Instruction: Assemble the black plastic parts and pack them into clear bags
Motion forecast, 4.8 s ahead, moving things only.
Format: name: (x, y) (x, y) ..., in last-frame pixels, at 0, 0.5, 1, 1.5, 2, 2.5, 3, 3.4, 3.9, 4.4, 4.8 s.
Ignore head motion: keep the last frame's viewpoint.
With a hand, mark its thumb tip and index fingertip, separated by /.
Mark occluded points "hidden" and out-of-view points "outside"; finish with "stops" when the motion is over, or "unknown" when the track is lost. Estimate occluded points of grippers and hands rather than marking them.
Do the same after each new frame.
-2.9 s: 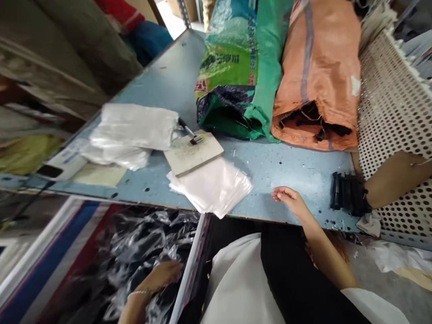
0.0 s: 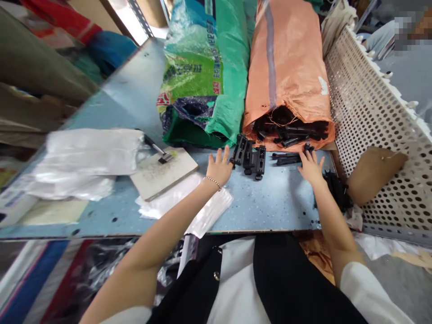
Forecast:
black plastic assembly: hidden (252, 188) (243, 203) (231, 203) (233, 205) (233, 199) (233, 200) (233, 201) (246, 204) (242, 200) (242, 200)
black plastic assembly: (287, 159) (287, 159) (287, 159) (287, 159) (287, 159) (287, 159) (287, 159) (287, 159) (306, 151) (254, 190) (242, 188)
left hand: (230, 165)/(234, 160) (261, 188)/(258, 178) (257, 198)/(254, 194) (247, 193)/(247, 189) (248, 191)/(248, 188) (248, 191)/(243, 185) (248, 188)/(247, 186) (247, 188)/(248, 187) (247, 198)/(241, 190) (262, 190)/(251, 170) (249, 185)/(241, 176)
right hand: (296, 164)/(294, 156) (271, 197)/(267, 196) (260, 181)/(259, 194) (241, 223)/(249, 223) (245, 216)/(252, 223) (248, 209)/(252, 225) (245, 217)/(254, 223) (246, 218)/(253, 221) (289, 161)/(293, 162) (265, 192)/(266, 185) (253, 197)/(256, 203)

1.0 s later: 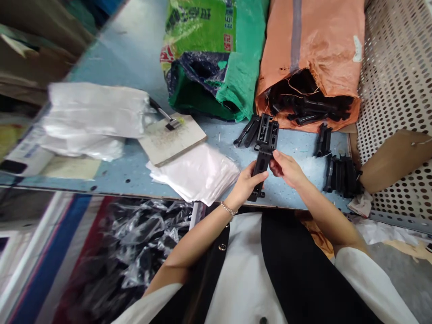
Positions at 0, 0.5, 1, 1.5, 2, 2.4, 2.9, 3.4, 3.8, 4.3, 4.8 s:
black plastic assembly: (260, 171) (247, 171) (250, 172) (250, 165) (249, 167) (250, 168) (257, 178) (259, 169) stops
black plastic assembly: (323, 140) (323, 140) (323, 140) (323, 140) (323, 140) (323, 140) (326, 131) (267, 164) (255, 160) (238, 171) (244, 166)
black plastic assembly: (272, 135) (272, 135) (272, 135) (272, 135) (272, 135) (272, 135) (272, 135) (272, 135) (272, 135) (272, 135) (268, 163)
left hand: (270, 173)/(265, 169) (260, 166)/(259, 163) (262, 164)/(260, 163) (261, 164)/(255, 158) (261, 161)/(259, 160) (261, 161)/(260, 162) (256, 174)/(250, 166) (275, 165)/(264, 145) (262, 158)/(253, 150) (241, 167)/(238, 161) (261, 158)/(264, 147)
right hand: (275, 155)/(271, 170) (252, 195)/(258, 197) (257, 189)/(262, 197) (259, 183)/(261, 199) (256, 189)/(263, 197) (257, 191)/(262, 195) (304, 141)/(307, 143) (279, 167)/(279, 162) (265, 171)/(267, 179) (264, 153)/(268, 151) (282, 160)/(274, 172)

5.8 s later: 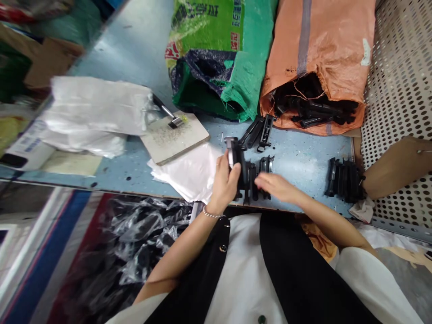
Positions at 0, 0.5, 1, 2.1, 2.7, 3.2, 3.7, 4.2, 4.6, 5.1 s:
black plastic assembly: (266, 171) (266, 171) (266, 171) (266, 171) (287, 165) (292, 185) stops
black plastic assembly: (235, 160) (266, 183) stops
black plastic assembly: (266, 132) (264, 134) (265, 163) (242, 170) (234, 176) (254, 176) stops
black plastic assembly: (251, 132) (251, 132) (251, 132) (251, 132) (251, 132) (254, 128) (270, 155) (257, 167) (240, 168) (244, 173)
left hand: (240, 167)/(233, 150) (254, 163)/(247, 146) (270, 166)/(269, 158) (246, 167)/(244, 155) (239, 168)/(231, 158) (256, 145)/(252, 131) (268, 173)/(271, 156) (260, 176)/(250, 150) (241, 163)/(242, 153) (244, 168)/(243, 158)
right hand: (254, 175)/(259, 182) (258, 150)/(262, 143) (274, 149)/(275, 160) (251, 186)/(256, 200) (290, 166)/(292, 163) (277, 157)/(280, 163) (274, 154)/(275, 132) (267, 152)/(263, 167) (239, 199)/(250, 199) (281, 176)/(282, 163)

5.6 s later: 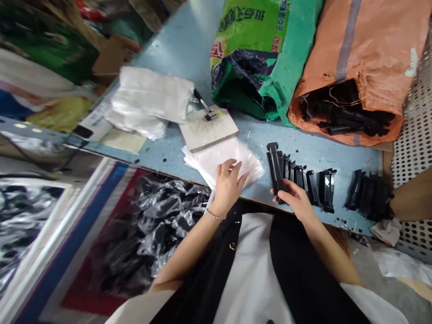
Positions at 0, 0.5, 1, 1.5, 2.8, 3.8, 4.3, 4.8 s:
black plastic assembly: (299, 177) (299, 177) (299, 177) (299, 177) (299, 177) (299, 177) (299, 177) (282, 178)
black plastic assembly: (288, 169) (288, 169) (288, 169) (288, 169) (285, 175) (239, 185) (216, 188) hidden
black plastic assembly: (275, 171) (237, 181) (233, 185) (228, 181) hidden hidden hidden hidden
clear plastic bag: (242, 165) (229, 175) (229, 174) (226, 173) hidden hidden hidden hidden
clear plastic bag: hidden hidden hidden hidden (232, 166) (235, 168) (224, 182) hidden
left hand: (249, 173)/(248, 166) (227, 167)/(221, 169) (227, 164)/(217, 161) (216, 165)/(224, 150) (185, 206)/(188, 208) (220, 171)/(229, 161) (221, 224)/(230, 208) unknown
right hand: (274, 191)/(273, 183) (261, 192)/(251, 198) (258, 186)/(245, 193) (255, 180)/(239, 193) (282, 156)/(278, 155) (253, 190)/(242, 201) (248, 216)/(242, 199) (286, 192)/(289, 174)

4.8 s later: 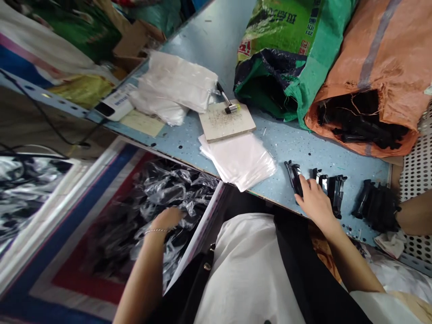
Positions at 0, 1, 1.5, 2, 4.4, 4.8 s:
black plastic assembly: (336, 194) (336, 194) (336, 194) (336, 194) (311, 189) (313, 189)
black plastic assembly: (295, 179) (258, 169) (240, 171) hidden hidden hidden
right hand: (296, 193)/(301, 177) (268, 170)/(254, 177) (255, 213)/(249, 189) (310, 199)/(324, 186) (317, 200)/(302, 194) (310, 200)/(318, 189)

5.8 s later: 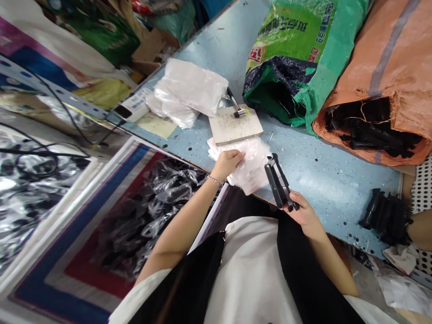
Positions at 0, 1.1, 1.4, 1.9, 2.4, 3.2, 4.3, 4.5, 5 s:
black plastic assembly: (279, 183) (263, 166) (270, 164) hidden hidden hidden hidden hidden hidden
black plastic assembly: hidden hidden hidden hidden hidden (320, 183) (310, 181) (309, 177) (309, 177)
black plastic assembly: hidden hidden hidden hidden hidden hidden (386, 168) (377, 181) (328, 188)
black plastic assembly: hidden hidden hidden hidden hidden hidden (369, 147) (356, 155) (346, 150)
clear plastic bag: (250, 167) (263, 165) (271, 165) hidden hidden hidden hidden hidden hidden
left hand: (245, 154)/(241, 163) (256, 190)/(272, 181) (265, 199)/(277, 184) unknown
right hand: (287, 193)/(280, 197) (269, 177)/(269, 181) (271, 186)/(267, 181) (286, 194)/(280, 188) (374, 145)/(374, 142) (342, 172)/(326, 181) (407, 167)/(401, 164) (410, 187)/(404, 184) (364, 193)/(354, 185)

